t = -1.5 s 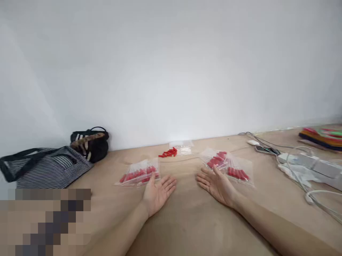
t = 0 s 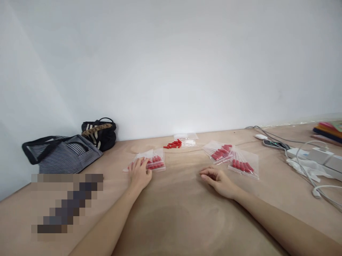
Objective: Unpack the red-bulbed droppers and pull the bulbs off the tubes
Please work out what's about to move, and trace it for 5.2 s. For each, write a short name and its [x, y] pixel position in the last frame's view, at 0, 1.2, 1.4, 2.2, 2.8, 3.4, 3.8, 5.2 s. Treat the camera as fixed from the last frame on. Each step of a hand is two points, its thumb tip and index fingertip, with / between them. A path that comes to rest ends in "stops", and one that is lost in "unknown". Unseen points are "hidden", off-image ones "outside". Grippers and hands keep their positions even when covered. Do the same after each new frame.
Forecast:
clear zip bag: [143, 159] [195, 166] [193, 165] [189, 165] [190, 164] [191, 165] [186, 170] [184, 180]
left hand: [147, 169]/[150, 159] [188, 172]/[184, 180] [185, 166]/[186, 175] [188, 168]/[186, 173] [193, 173]/[188, 178] [192, 177]/[187, 182] [174, 174]/[176, 167] [181, 187]/[180, 180]
right hand: [202, 176]/[199, 177] [199, 176]/[193, 175] [196, 175]/[189, 173] [188, 173]/[188, 176] [191, 172]/[192, 176] [194, 169]/[195, 173] [200, 169]/[197, 166] [193, 183]/[193, 178]

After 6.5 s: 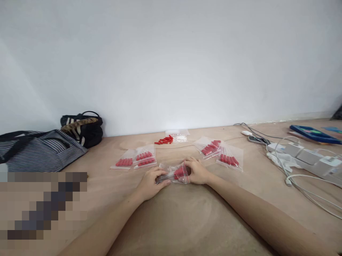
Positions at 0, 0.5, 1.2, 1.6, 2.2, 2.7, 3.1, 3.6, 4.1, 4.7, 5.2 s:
clear zip bag: [172, 174] [173, 173] [173, 174] [165, 173] stops
red-bulbed dropper: hidden hidden [182, 169] [195, 162] [187, 156] [188, 159] [187, 153] [183, 146] stops
red-bulbed dropper: hidden hidden hidden [174, 168] [174, 168] [174, 168] [174, 168] [176, 170] [182, 172] [187, 161] [185, 150]
left hand: [170, 181]/[170, 176] [169, 182]/[169, 174] [175, 188]/[179, 173] [165, 187]/[170, 172] [164, 191]/[170, 176] [164, 192]/[171, 176] [165, 192]/[171, 176] [167, 191]/[172, 177] unknown
right hand: [180, 182]/[179, 171] [183, 179]/[184, 174] [187, 174]/[186, 171] [205, 160]/[201, 160] [194, 158]/[192, 156] [196, 160]/[192, 158] [194, 160]/[192, 155] [180, 175]/[182, 170] [188, 174]/[186, 172] [193, 162]/[193, 163] [178, 177]/[177, 175]

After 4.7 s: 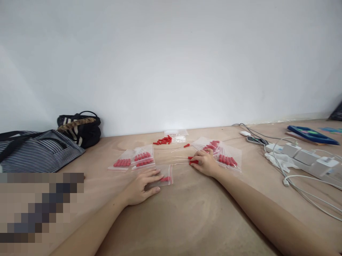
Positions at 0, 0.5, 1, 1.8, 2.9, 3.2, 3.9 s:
clear zip bag: [159, 176] [162, 175] [162, 176] [158, 177] [166, 182] [167, 173] [121, 147]
red-bulbed dropper: [185, 162] [184, 151] stops
red-bulbed dropper: [161, 180] [161, 180] [173, 177] [187, 162] [181, 160] [180, 164] [178, 163]
left hand: [159, 189]/[164, 177] [161, 187]/[167, 177] [161, 188]/[166, 177] [158, 185]/[162, 178] [168, 200]/[172, 180] [163, 179]/[169, 180] [116, 155]/[121, 153]
right hand: [191, 163]/[191, 163] [176, 178]/[175, 176] [178, 178]/[178, 178] [189, 165]/[189, 155] [182, 175]/[179, 176] [185, 172]/[181, 171] [185, 164]/[185, 166]

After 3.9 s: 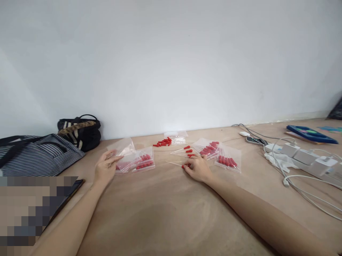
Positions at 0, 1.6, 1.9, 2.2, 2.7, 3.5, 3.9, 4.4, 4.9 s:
clear zip bag: [122, 149] [125, 159] stops
clear zip bag: [144, 156] [143, 156] [146, 155] [167, 169] [172, 173] [170, 173] [169, 172] [169, 171] [173, 177]
red-bulbed dropper: [178, 164] [185, 160] stops
left hand: [117, 157]/[122, 155] [143, 163]/[143, 165] [149, 160]/[148, 161] [168, 176]/[169, 177] [174, 188]/[175, 186] [174, 187]/[173, 190] [172, 184]/[173, 190] [172, 180]/[171, 186] [169, 179]/[170, 179]
right hand: [185, 165]/[185, 167] [183, 151]/[189, 151] [191, 162]/[192, 164] [191, 177]/[190, 173] [183, 181]/[181, 183] [178, 185]/[177, 187] [177, 184]/[177, 188] [175, 183]/[177, 187] [183, 186]/[183, 189]

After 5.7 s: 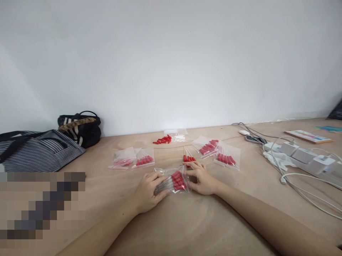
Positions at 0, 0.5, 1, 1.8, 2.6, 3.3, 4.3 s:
red-bulbed dropper: hidden hidden hidden [181, 183] [209, 157] [198, 155] [197, 155]
left hand: [168, 190]/[170, 179] [167, 191]/[170, 180] [167, 191]/[170, 183] [166, 191]/[169, 185] [163, 191]/[165, 184] [163, 190]/[166, 183] [166, 190]/[167, 186]
right hand: [186, 184]/[180, 177] [184, 187]/[179, 175] [181, 188]/[186, 183] [185, 186]/[187, 183] [213, 157]/[214, 159] [197, 155]/[199, 158] [181, 196]/[184, 184]

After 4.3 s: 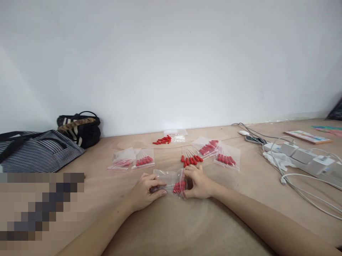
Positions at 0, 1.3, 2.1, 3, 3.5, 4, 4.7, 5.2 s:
clear zip bag: [170, 183] [173, 180] [168, 179] [162, 177] [124, 147] [141, 151] stops
clear zip bag: [122, 164] [122, 164] [122, 164] [122, 164] [122, 164] [114, 162] [98, 159] [148, 164]
bunch of red-bulbed droppers: [175, 187] [182, 183] [195, 176] [204, 167] [199, 158] [194, 151] [195, 152] [197, 152]
left hand: [166, 191]/[167, 186] [164, 188]/[166, 186] [155, 185]/[158, 184] [149, 172]/[150, 169] [119, 148]/[112, 144] unknown
right hand: [181, 197]/[184, 185] [184, 192]/[187, 185] [197, 183]/[201, 180] [206, 172]/[211, 176] unknown

